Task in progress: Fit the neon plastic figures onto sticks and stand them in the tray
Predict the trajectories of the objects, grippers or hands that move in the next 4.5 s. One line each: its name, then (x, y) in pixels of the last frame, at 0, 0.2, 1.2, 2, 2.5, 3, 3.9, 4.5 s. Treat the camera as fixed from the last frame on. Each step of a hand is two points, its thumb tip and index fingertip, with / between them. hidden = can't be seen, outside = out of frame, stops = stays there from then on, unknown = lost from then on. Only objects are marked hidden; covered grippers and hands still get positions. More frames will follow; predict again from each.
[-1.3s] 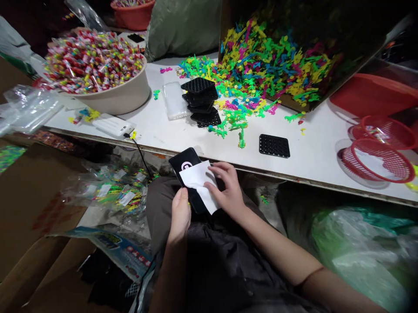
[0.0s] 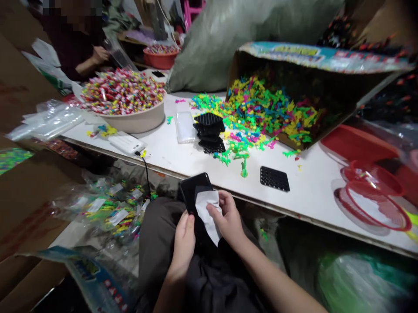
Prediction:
black smartphone: (196, 193) (194, 198) (167, 142) (163, 147) stops
white paper sheet: (208, 213) (203, 210) (167, 138) (163, 141) stops
neon green plastic figure: (244, 168) (244, 168) (244, 168) (244, 168) (244, 168) (229, 198) (190, 221) (193, 219)
red and yellow candy stick: hidden hidden hidden (165, 215) hidden hidden (221, 222) (220, 223)
left hand: (192, 214)/(198, 208) (189, 208)/(196, 207) (155, 202)/(162, 196) (154, 206)/(165, 195) (217, 216)/(217, 198) (217, 222)/(218, 208) (193, 225)/(188, 223) (195, 222)/(191, 221)
right hand: (207, 207)/(211, 193) (195, 204)/(198, 191) (161, 143)/(173, 135) (172, 200)/(170, 194) (251, 180)/(252, 175) (233, 205)/(232, 205) (214, 229)/(218, 220) (213, 229)/(216, 221)

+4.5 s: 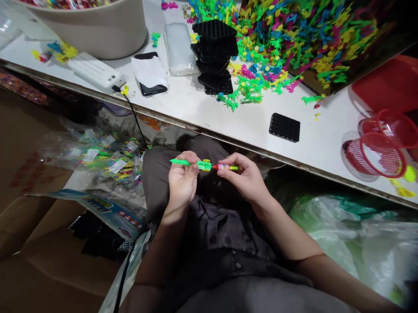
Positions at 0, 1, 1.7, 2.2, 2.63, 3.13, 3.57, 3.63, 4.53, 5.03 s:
black perforated tray: (285, 127) (285, 127) (287, 127) (290, 131) (288, 127) (285, 128) (264, 118) stops
neon green plastic figure: (195, 163) (273, 107) (337, 98) (333, 102) (327, 101) (328, 104) (316, 98) (310, 94) (290, 86) (290, 86)
red and yellow candy stick: (225, 167) (274, 129) (314, 113) (313, 114) (309, 111) (310, 114) (301, 107) (294, 104) (277, 100) (277, 100)
neon green plastic figure: hidden hidden hidden hidden hidden hidden hidden hidden (238, 99) (222, 110)
left hand: (198, 165)/(193, 165) (222, 162)/(220, 149) (280, 132)/(297, 118) (279, 132)/(290, 117) (287, 132)/(283, 117) (281, 131)/(281, 113) (274, 113)/(275, 91) (264, 106)/(267, 87) (226, 88)/(233, 89) (208, 90)/(212, 99)
right hand: (218, 172)/(220, 166) (275, 134)/(273, 132) (312, 112)/(314, 113) (311, 114)/(310, 113) (310, 113)/(309, 109) (307, 115)/(305, 116) (296, 109)/(297, 113) (289, 106)/(291, 109) unknown

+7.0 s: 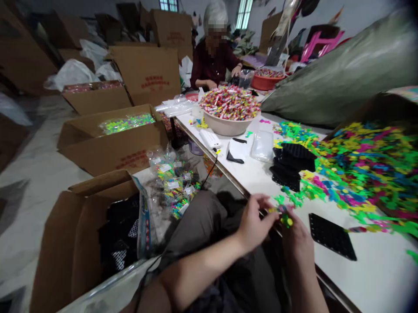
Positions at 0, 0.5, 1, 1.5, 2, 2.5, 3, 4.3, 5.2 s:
neon green plastic figure: (285, 217) (252, 222) (259, 241) (258, 233) (259, 243) (237, 231) (236, 236) (247, 246) (255, 263)
red and yellow candy stick: (275, 210) (261, 235) (268, 259) (291, 268) (295, 269) (288, 260) (281, 263) (301, 280) (307, 277)
left hand: (275, 207)/(267, 192) (252, 227)/(256, 226) (263, 248)/(262, 241) (260, 241)/(258, 241) (263, 250)/(263, 244) (241, 239)/(235, 223) (240, 245)/(238, 236) (255, 261)/(254, 246) (266, 282)/(275, 261)
right hand: (286, 217)/(280, 207) (257, 238)/(253, 234) (271, 260)/(261, 253) (290, 270)/(291, 268) (278, 265)/(288, 257) (277, 262)/(283, 250) (272, 266)/(279, 256) (290, 278)/(299, 269) (291, 273)/(303, 268)

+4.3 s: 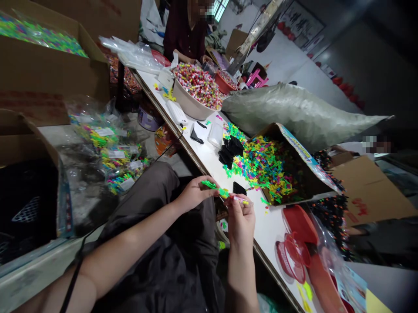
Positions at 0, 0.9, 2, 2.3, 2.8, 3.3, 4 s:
neon green plastic figure: (215, 188) (218, 197) (217, 203) (223, 195) stops
left hand: (221, 193)/(218, 188) (224, 203)/(229, 194) (226, 201)/(227, 197) (224, 198)/(224, 195) stops

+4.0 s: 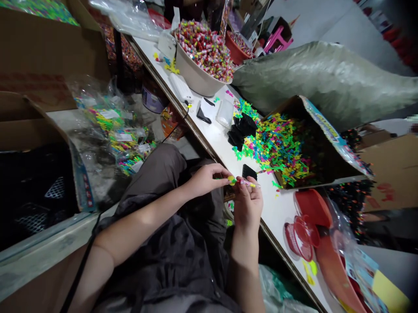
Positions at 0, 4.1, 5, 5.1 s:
neon green plastic figure: (231, 180) (274, 184) (271, 165) (271, 165)
red and yellow candy stick: (246, 182) (255, 182) (264, 169) (264, 169)
left hand: (234, 181)/(233, 179) (257, 181)/(261, 178) (265, 169)/(264, 167) (265, 169)/(262, 167)
right hand: (243, 184)/(248, 179) (257, 184)/(256, 184) (266, 176)/(267, 171) (265, 173)/(264, 172)

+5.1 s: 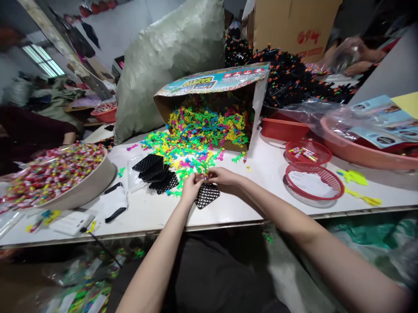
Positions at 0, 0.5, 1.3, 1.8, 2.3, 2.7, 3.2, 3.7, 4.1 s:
black perforated tray: (207, 196) (207, 196) (209, 197) (210, 197) (211, 200) (213, 208) (212, 206) (213, 204) (213, 201)
neon green plastic figure: (203, 169) (206, 169) (203, 169) (202, 169) (206, 171) (212, 181) (213, 178) stops
red and yellow candy stick: (204, 179) (205, 179) (204, 180) (204, 178) (208, 184) (214, 194) (214, 192) (213, 191) (213, 188)
left hand: (204, 179)/(201, 180) (203, 181)/(202, 183) (203, 182)/(205, 182) (204, 182)/(204, 181) (207, 188)/(207, 185) (212, 198)/(215, 196) (211, 194)/(216, 190) stops
right hand: (208, 182)/(208, 180) (208, 180)/(208, 180) (208, 180)/(208, 180) (208, 182)/(208, 180) (212, 187)/(211, 184) (218, 201)/(219, 199) (217, 199)/(219, 195) (217, 196)/(216, 193) (218, 192)/(212, 190)

